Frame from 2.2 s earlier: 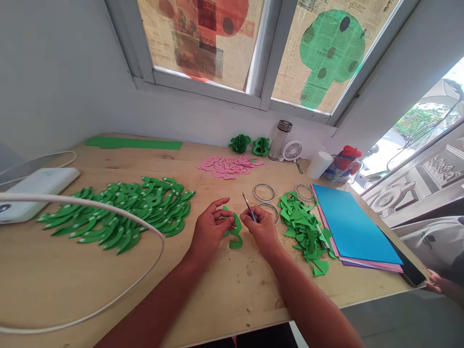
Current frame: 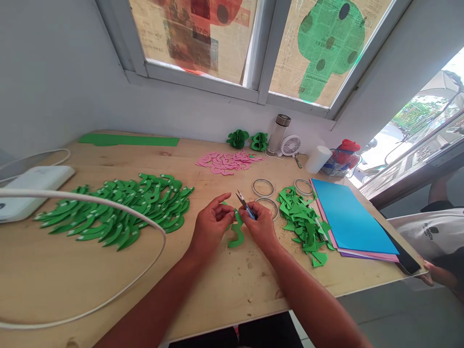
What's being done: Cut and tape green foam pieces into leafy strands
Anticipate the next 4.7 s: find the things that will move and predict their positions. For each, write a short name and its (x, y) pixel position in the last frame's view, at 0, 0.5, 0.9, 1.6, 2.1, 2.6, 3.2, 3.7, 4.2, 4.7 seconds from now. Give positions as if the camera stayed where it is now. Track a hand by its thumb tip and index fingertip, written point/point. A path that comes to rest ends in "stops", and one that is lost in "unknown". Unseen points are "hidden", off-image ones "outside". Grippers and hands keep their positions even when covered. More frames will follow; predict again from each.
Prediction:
small blue-handled thread snips: (246, 206) (252, 203) (252, 202) (242, 208) (240, 209) (239, 211) (250, 202) (252, 201) (256, 201) (249, 206)
zigzag green foam strand with taped tip: (238, 217) (241, 214) (240, 210) (225, 197) (226, 195) (226, 199) (235, 202) (238, 202) (234, 202) (232, 199)
left hand: (238, 214)/(231, 195) (242, 217)/(240, 209) (240, 216)/(237, 219) (227, 204)/(228, 201) (229, 205)/(230, 200) (229, 205)/(227, 205) (236, 213)/(239, 214) (238, 215)/(244, 211) (235, 209)/(227, 198) (234, 208)/(229, 207)
right hand: (239, 213)/(239, 215) (243, 209)/(244, 214) (243, 207)/(245, 206) (236, 216)/(236, 221) (236, 218)/(234, 225) (234, 220)/(232, 228) (243, 209)/(241, 217) (241, 212)/(249, 218) (243, 206)/(247, 211) (238, 210)/(239, 216)

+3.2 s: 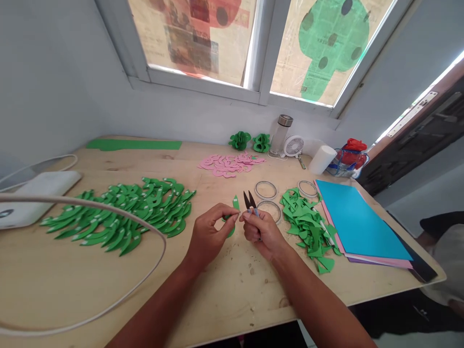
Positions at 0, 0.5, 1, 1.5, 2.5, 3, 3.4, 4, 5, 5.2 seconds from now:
left hand: (237, 218)/(241, 218) (239, 219)/(246, 215) (236, 214)/(228, 202) (236, 212)/(230, 211) (234, 213)/(231, 213) (240, 216)/(236, 218) (242, 216)/(238, 218) (243, 218)/(240, 219) (241, 216)/(237, 218) (239, 213)/(235, 216)

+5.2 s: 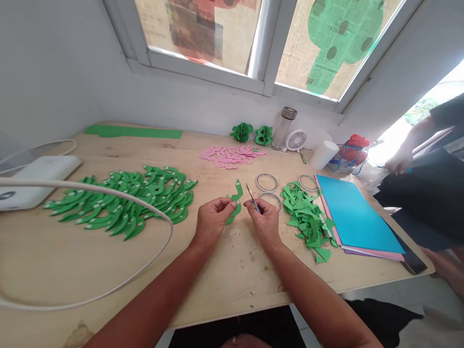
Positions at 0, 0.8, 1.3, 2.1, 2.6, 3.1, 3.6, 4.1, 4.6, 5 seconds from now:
small blue-handled thread snips: (253, 199) (257, 200) (259, 197) (244, 208) (242, 207) (241, 204) (244, 201) (249, 199) stops
zigzag green foam strand with taped tip: (238, 192) (248, 198) (241, 193) (228, 180) (224, 177) (222, 175) (222, 176) (229, 179) stops
left hand: (242, 203)/(237, 206) (246, 210)/(245, 209) (239, 206)/(237, 207) (227, 196)/(225, 195) (223, 193)/(221, 193) (221, 193)/(219, 191) (223, 194)/(220, 193) (228, 197)/(225, 195) stops
right hand: (247, 202)/(243, 210) (250, 201)/(251, 207) (251, 198)/(250, 199) (235, 212)/(236, 215) (236, 213)/(239, 211) (245, 205)/(243, 210) (246, 203)/(243, 209) (249, 201)/(246, 212) (246, 201)/(246, 213) (243, 204)/(246, 214)

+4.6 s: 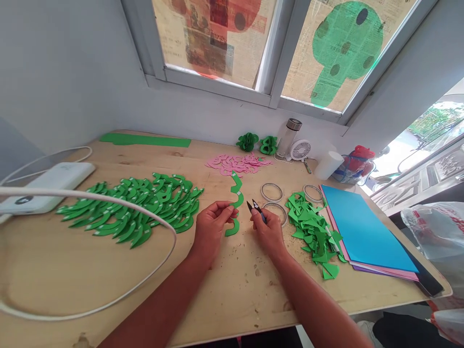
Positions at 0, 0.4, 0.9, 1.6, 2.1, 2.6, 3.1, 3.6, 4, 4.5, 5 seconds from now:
small blue-handled thread snips: (256, 210) (255, 211) (249, 216) (247, 218) (243, 218) (253, 216) (250, 217) (250, 218) (250, 218) (249, 218) (256, 212)
zigzag green foam strand with taped tip: (237, 189) (235, 191) (224, 196) (217, 205) (213, 202) (222, 207) (223, 208) (223, 208) (223, 209) (223, 208) (226, 209)
left hand: (236, 208)/(233, 205) (235, 207)/(232, 206) (239, 212)/(229, 208) (243, 214)/(234, 211) (237, 210)/(228, 210) (246, 217)/(238, 215) (248, 219)/(240, 215) (247, 218)/(240, 214) stops
right hand: (252, 211)/(251, 223) (249, 214)/(251, 225) (242, 222)/(248, 230) (241, 224)/(242, 232) (239, 227)/(246, 234) (246, 221)/(244, 220) (247, 221)/(244, 221) (247, 220)/(243, 220) (246, 221)/(243, 220) (246, 220)/(243, 221) (250, 216)/(249, 220)

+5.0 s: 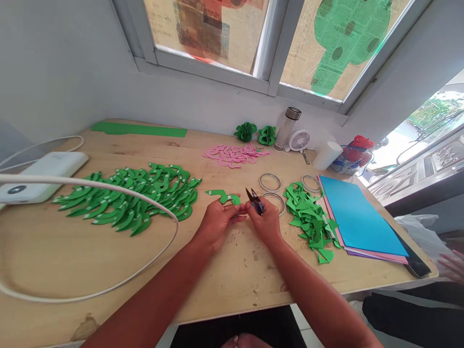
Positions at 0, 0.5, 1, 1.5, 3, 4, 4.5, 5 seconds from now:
small blue-handled thread snips: (254, 201) (257, 199) (260, 196) (258, 198) (260, 199) (264, 198) stops
zigzag green foam strand with taped tip: (225, 197) (237, 190) (245, 188) (246, 187) (247, 184) (243, 183) (248, 185) (251, 187)
left hand: (245, 207)/(240, 200) (248, 206)/(243, 205) (247, 207)/(244, 208) (247, 207)/(246, 207) (247, 206)/(246, 205) (244, 202)/(241, 203) (249, 203)/(244, 207) (252, 205)/(248, 209)
right hand: (249, 205)/(248, 209) (246, 204)/(247, 207) (248, 203)/(250, 207) (246, 205)/(247, 208) (247, 204)/(246, 206) (251, 199)/(250, 199) (252, 200)/(255, 197) (252, 200)/(255, 196)

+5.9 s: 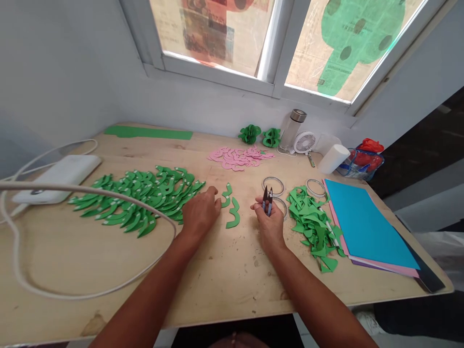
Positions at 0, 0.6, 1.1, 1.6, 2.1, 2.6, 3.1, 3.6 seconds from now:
small blue-handled thread snips: (268, 201) (263, 202) (266, 201) (262, 203) (261, 203) (262, 204) (260, 203) (256, 207)
left hand: (221, 202)/(219, 198) (235, 215)/(236, 214) (245, 217)/(244, 210) (251, 203)/(250, 206) (246, 200)/(244, 193) (237, 195)/(238, 194) (252, 205)/(254, 205) (251, 203)/(251, 203)
right hand: (256, 205)/(257, 200) (252, 208)/(253, 203) (252, 206)/(255, 201) (248, 208)/(251, 203) (249, 209)/(251, 205) (249, 209)/(250, 205) (250, 208)/(250, 208) (249, 208)/(246, 212)

